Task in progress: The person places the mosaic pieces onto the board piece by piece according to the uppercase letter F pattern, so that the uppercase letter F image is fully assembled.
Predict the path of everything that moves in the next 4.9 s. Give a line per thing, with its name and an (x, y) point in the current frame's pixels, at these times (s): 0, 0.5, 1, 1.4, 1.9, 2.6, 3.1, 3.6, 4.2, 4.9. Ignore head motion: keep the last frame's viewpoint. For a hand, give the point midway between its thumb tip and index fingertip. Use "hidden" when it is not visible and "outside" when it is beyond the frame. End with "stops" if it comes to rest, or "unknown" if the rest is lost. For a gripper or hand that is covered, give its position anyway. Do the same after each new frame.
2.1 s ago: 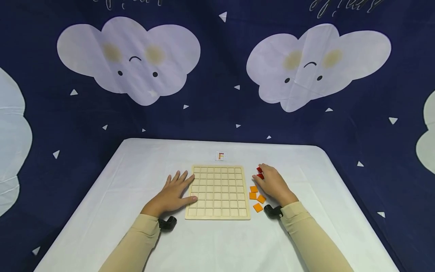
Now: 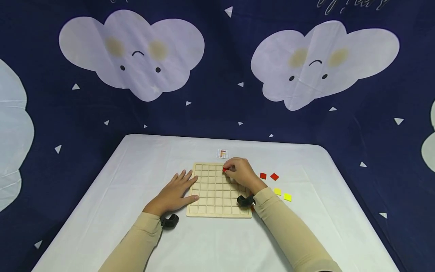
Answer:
red square tile: (224, 170) (212, 173) stops
red square tile: (263, 176) (263, 176) (263, 176) (263, 176) (263, 175) (260, 174) (241, 172) (224, 173) (219, 173) (219, 173)
right hand: (225, 170) (212, 173) (212, 173) (229, 170) (264, 173) (259, 175) (239, 171) (223, 173) (218, 173) (240, 168)

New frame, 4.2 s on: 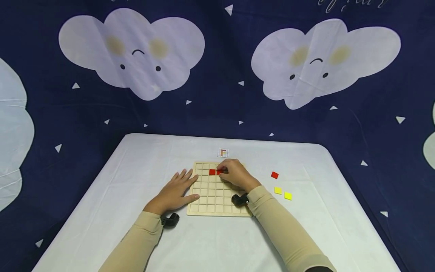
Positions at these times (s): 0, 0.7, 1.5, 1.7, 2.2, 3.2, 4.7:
red square tile: (275, 175) (275, 175) (275, 174) (275, 174) (268, 173) (234, 171) (227, 173)
right hand: (218, 172) (240, 167) (274, 174) (274, 174) (268, 172) (234, 171) (229, 170)

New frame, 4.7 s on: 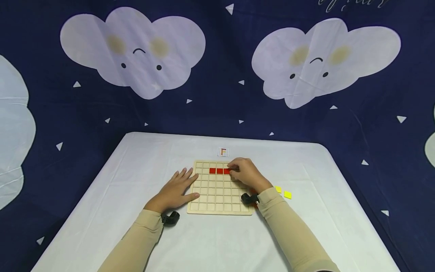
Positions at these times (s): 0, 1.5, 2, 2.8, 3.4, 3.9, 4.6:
orange square tile: hidden (256, 185) (255, 183) (251, 177) (236, 175) (224, 177) (212, 177)
right hand: (230, 169) (257, 185) (256, 183) (251, 176) (236, 175) (223, 175) (211, 176)

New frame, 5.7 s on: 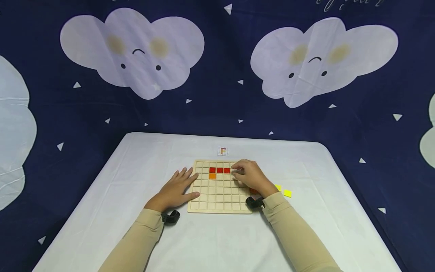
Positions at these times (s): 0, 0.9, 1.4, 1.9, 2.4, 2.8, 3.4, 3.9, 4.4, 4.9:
orange square tile: hidden (254, 191) (254, 191) (253, 184) (241, 178) (229, 181) (216, 184) (212, 183) stops
right hand: (233, 172) (254, 192) (254, 192) (254, 184) (241, 178) (229, 180) (216, 184) (212, 183) (211, 183) (229, 180)

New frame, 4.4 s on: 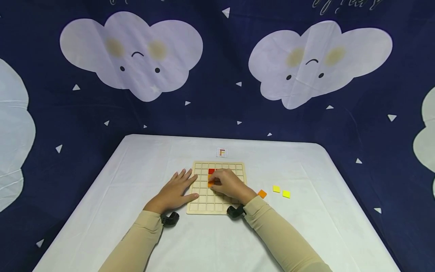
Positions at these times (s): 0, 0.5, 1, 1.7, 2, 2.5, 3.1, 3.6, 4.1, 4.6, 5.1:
orange square tile: (262, 194) hidden hidden (263, 194) (262, 195) (261, 194) (244, 187) (224, 190) (213, 193) stops
right hand: (210, 185) (228, 181) (252, 188) (262, 195) (262, 195) (261, 194) (244, 186) (223, 191) (213, 193) stops

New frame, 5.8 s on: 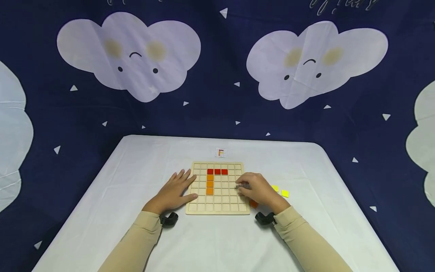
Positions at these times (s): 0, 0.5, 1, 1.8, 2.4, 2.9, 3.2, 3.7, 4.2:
orange square tile: (254, 203) (254, 203) (254, 204) (255, 198) (241, 193) (229, 196) (223, 198) (214, 200) (210, 200)
right hand: (238, 187) (257, 199) (254, 205) (254, 199) (241, 193) (229, 196) (222, 199) (213, 201) (209, 201)

